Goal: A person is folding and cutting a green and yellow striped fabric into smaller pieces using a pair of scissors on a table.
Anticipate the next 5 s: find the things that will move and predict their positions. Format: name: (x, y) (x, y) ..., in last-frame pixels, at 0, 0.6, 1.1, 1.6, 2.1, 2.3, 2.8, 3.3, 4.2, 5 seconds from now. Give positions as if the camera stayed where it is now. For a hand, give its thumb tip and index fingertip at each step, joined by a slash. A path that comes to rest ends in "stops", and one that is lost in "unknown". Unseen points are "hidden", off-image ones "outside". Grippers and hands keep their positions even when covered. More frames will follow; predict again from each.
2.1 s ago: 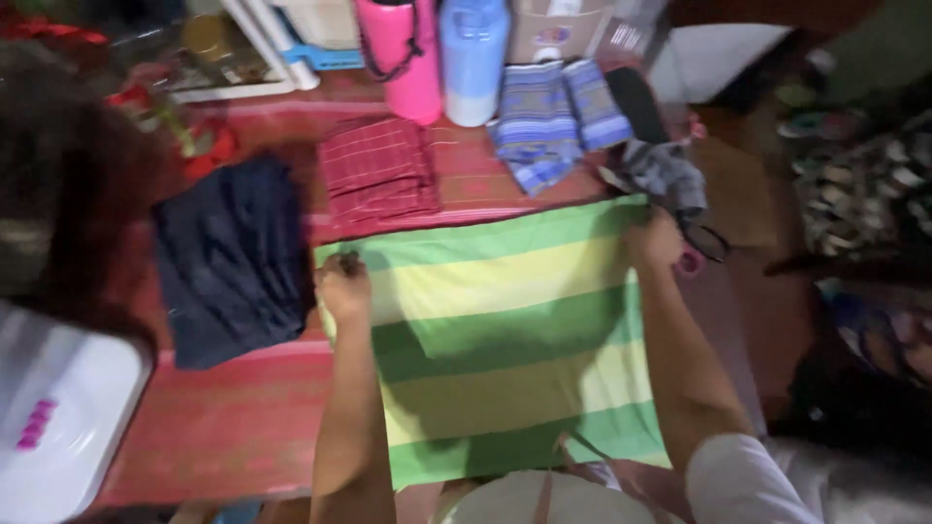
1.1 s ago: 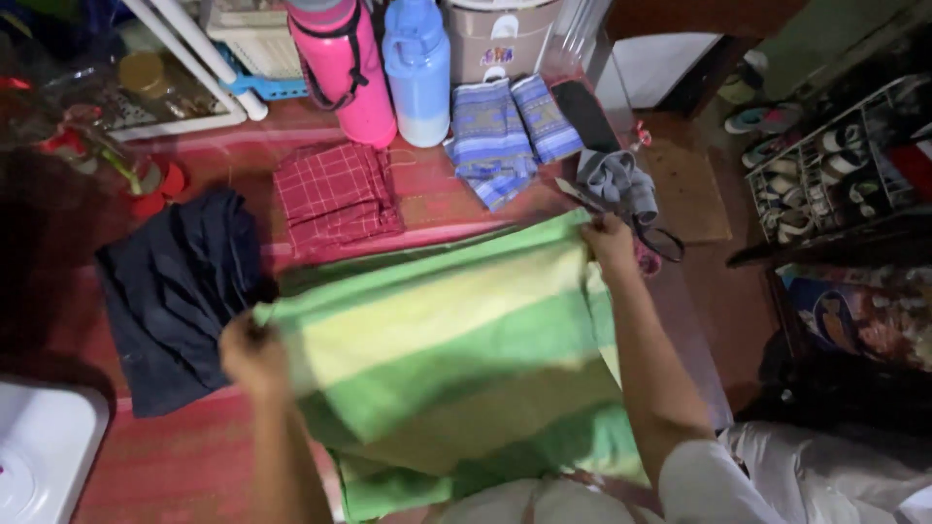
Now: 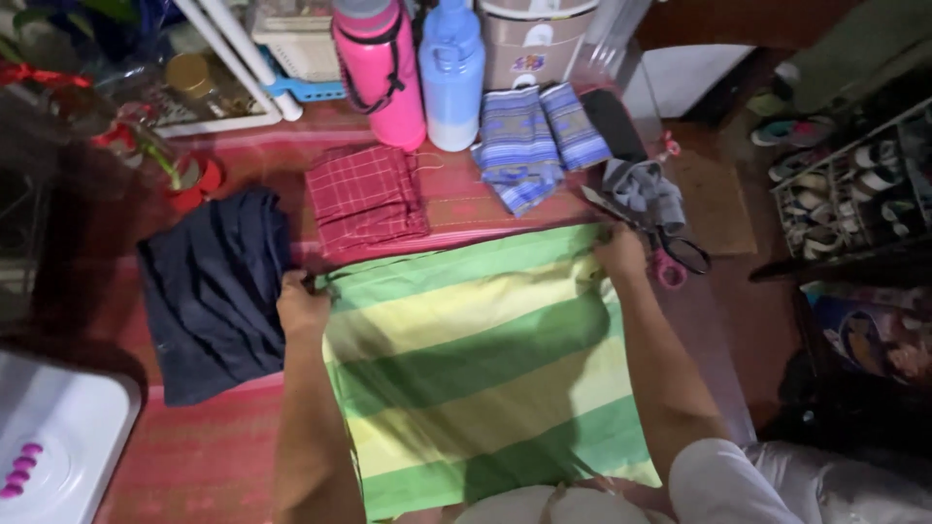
green and yellow striped fabric: (478, 371) (467, 382) (528, 489) (467, 323) (471, 311) (469, 310) (463, 310) (470, 317) (466, 322) (462, 304)
left hand: (328, 287)/(307, 280) (192, 396)/(165, 408) (170, 434)/(159, 442) (317, 289)/(301, 282) (373, 435)/(352, 429) (377, 443)/(348, 437) (394, 430)/(390, 423) (371, 413)/(331, 400) (317, 334)/(315, 333) (370, 409)/(349, 411)
right hand: (597, 243)/(609, 229) (735, 286)/(738, 289) (925, 420)/outside (624, 238)/(625, 224) (597, 395)/(610, 365) (596, 400)/(612, 360) (619, 341)/(624, 325) (602, 291)/(606, 286) (601, 286)/(605, 271) (601, 366)/(611, 325)

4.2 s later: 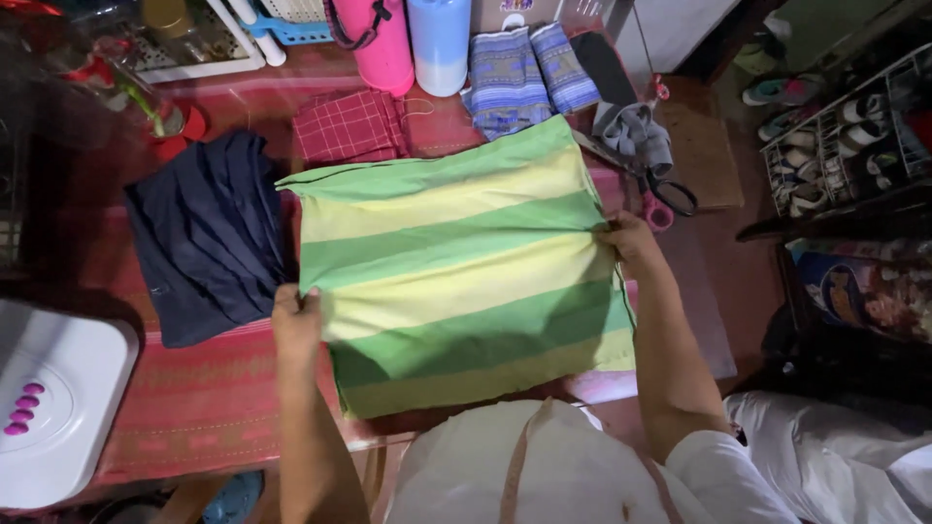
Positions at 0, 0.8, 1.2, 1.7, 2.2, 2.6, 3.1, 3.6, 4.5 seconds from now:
green and yellow striped fabric: (460, 277) (456, 259) (462, 265) (459, 269) (463, 273) (463, 277) (467, 288) stops
left hand: (311, 290)/(308, 290) (367, 363)/(346, 366) (358, 380)/(337, 381) (335, 369)/(332, 379) (351, 375)/(345, 369) (337, 371)/(335, 368) (339, 398)/(340, 400) (344, 415)/(340, 417) (361, 432)/(357, 426)
right hand: (594, 238)/(599, 223) (595, 317)/(604, 277) (621, 305)/(625, 270) (625, 353)/(631, 345) (632, 345)/(633, 335) (612, 321)/(618, 321) (644, 330)/(654, 319) (651, 348)/(651, 339) (639, 356)/(632, 348)

